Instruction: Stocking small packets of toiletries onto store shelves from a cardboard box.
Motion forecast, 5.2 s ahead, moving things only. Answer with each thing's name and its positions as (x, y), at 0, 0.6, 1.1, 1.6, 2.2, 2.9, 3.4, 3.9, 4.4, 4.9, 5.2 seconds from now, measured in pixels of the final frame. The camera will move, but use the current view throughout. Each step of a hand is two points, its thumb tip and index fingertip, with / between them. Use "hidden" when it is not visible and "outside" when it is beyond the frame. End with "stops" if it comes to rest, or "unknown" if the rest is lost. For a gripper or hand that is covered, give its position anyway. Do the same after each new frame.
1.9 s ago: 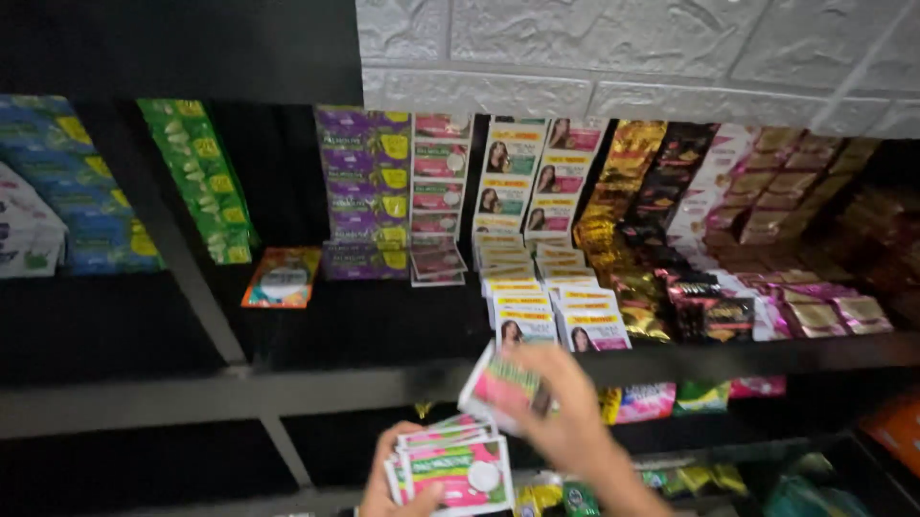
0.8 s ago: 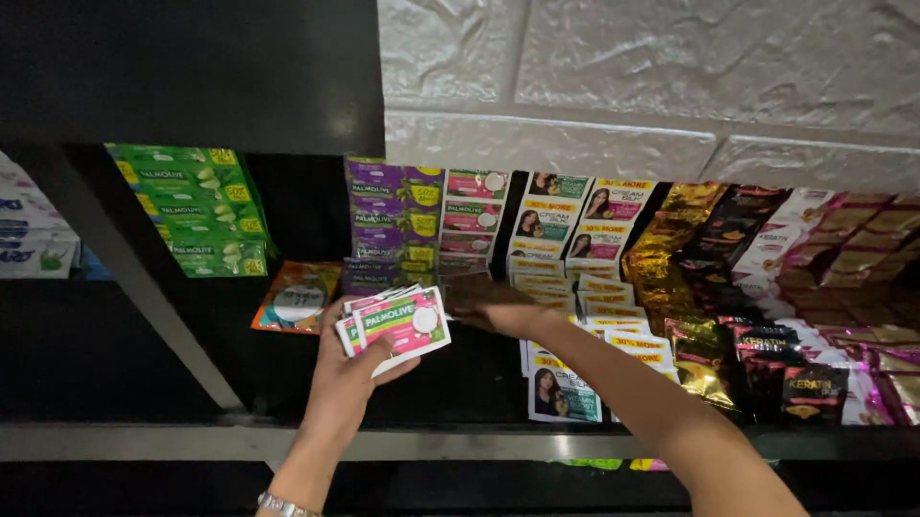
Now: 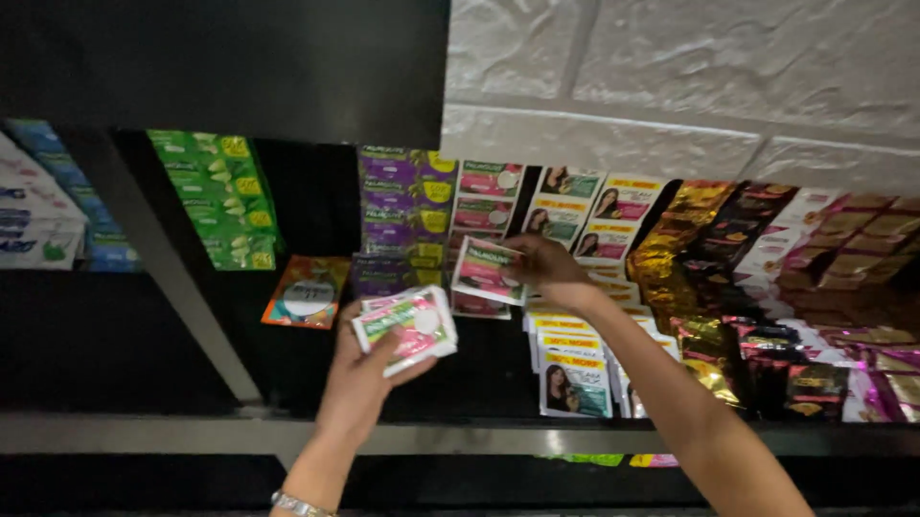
stack of pink Palmolive sachets: (407, 327) (422, 334) (404, 333) (402, 330) (425, 336) (408, 328) (424, 333) (434, 339) (386, 324) (429, 343) (392, 321)
pink Palmolive sachet: (490, 270) (486, 291) (481, 311) hidden hidden hidden hidden hidden hidden hidden hidden
pink Palmolive sachet: hidden hidden (485, 269) (489, 313) (489, 313) hidden hidden hidden hidden hidden hidden
pink Palmolive sachet: hidden hidden hidden hidden (486, 266) (483, 321) (494, 324) (494, 324) hidden hidden hidden
pink Palmolive sachet: hidden hidden hidden hidden hidden hidden hidden (469, 284) (480, 320) (482, 328) (483, 334)
pink Palmolive sachet: hidden hidden hidden hidden hidden hidden hidden hidden hidden (451, 328) (484, 303)
left hand: (396, 332)/(382, 301) (410, 334)/(391, 303) (395, 340)/(375, 307) (392, 338)/(372, 308) (406, 337)/(398, 306) (388, 328)/(376, 307) (402, 332)/(392, 312) (412, 337)/(402, 312) (361, 334)/(346, 313) (412, 336)/(409, 321) (369, 333)/(362, 315)
right hand: (505, 274)/(502, 253) (454, 316)/(446, 271) (499, 262)/(499, 243) (488, 286)/(486, 250) (498, 269)/(494, 251) (501, 318)/(496, 293) (484, 275)/(490, 269) (491, 275)/(490, 257) (492, 317)/(500, 302) (453, 331)/(449, 301) (488, 299)/(491, 283)

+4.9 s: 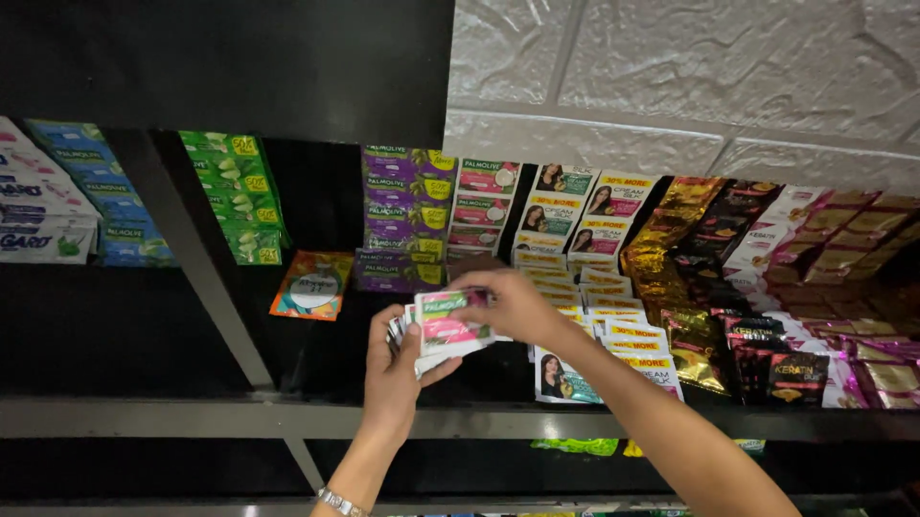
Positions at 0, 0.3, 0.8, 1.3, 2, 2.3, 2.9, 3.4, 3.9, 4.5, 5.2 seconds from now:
stack of pink Palmolive sachets: (431, 333) (395, 311) (413, 318) (391, 312) (413, 327) (396, 310) (440, 335) (402, 315) (443, 341) (434, 329) (421, 331)
pink Palmolive sachet: (453, 319) (484, 296) (481, 328) (481, 328) hidden hidden hidden hidden hidden hidden hidden
pink Palmolive sachet: hidden hidden hidden (485, 303) (493, 342) hidden hidden hidden hidden hidden hidden
pink Palmolive sachet: hidden hidden hidden hidden (456, 312) (490, 326) (505, 342) hidden hidden hidden hidden
pink Palmolive sachet: hidden hidden hidden hidden hidden hidden (468, 326) (488, 344) (499, 360) hidden hidden
pink Palmolive sachet: hidden hidden hidden hidden hidden hidden hidden hidden (464, 332) (492, 358) (487, 368)
left hand: (415, 326)/(412, 311) (373, 323)/(366, 305) (382, 322)/(375, 308) (365, 320)/(361, 305) (407, 319)/(407, 310) (371, 313)/(368, 302) (437, 333)/(437, 304) (384, 322)/(379, 297) (436, 337)/(441, 312) (413, 338)/(414, 302) (407, 336)/(407, 301)
right hand: (454, 321)/(450, 292) (488, 291)/(491, 277) (459, 265)/(462, 243) (490, 292)/(493, 283) (460, 310)/(458, 287) (491, 320)/(493, 309) (468, 315)/(465, 295) (484, 332)/(491, 326) (471, 334)/(469, 302) (489, 323)/(500, 305) (493, 363)/(506, 332)

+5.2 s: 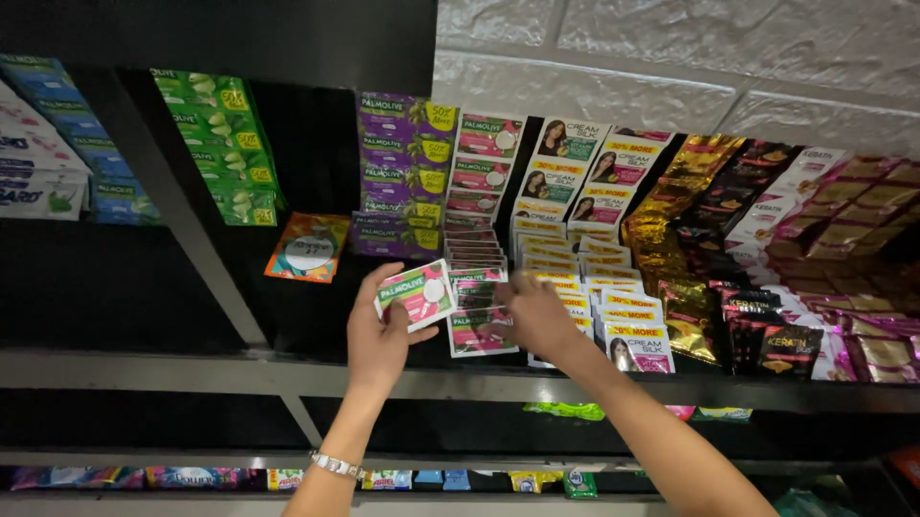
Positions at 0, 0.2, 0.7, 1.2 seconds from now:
stack of pink Palmolive sachets: (415, 296) (426, 308) (422, 304) (475, 336)
pink Palmolive sachet: hidden (453, 309) (484, 331) hidden
left hand: (401, 301)/(401, 266) (434, 308)/(427, 268) (409, 299)/(390, 264) (464, 328)/(455, 306)
right hand: (488, 331)/(502, 300) (479, 309)/(483, 276) (497, 315)/(504, 290) (494, 335)/(501, 330)

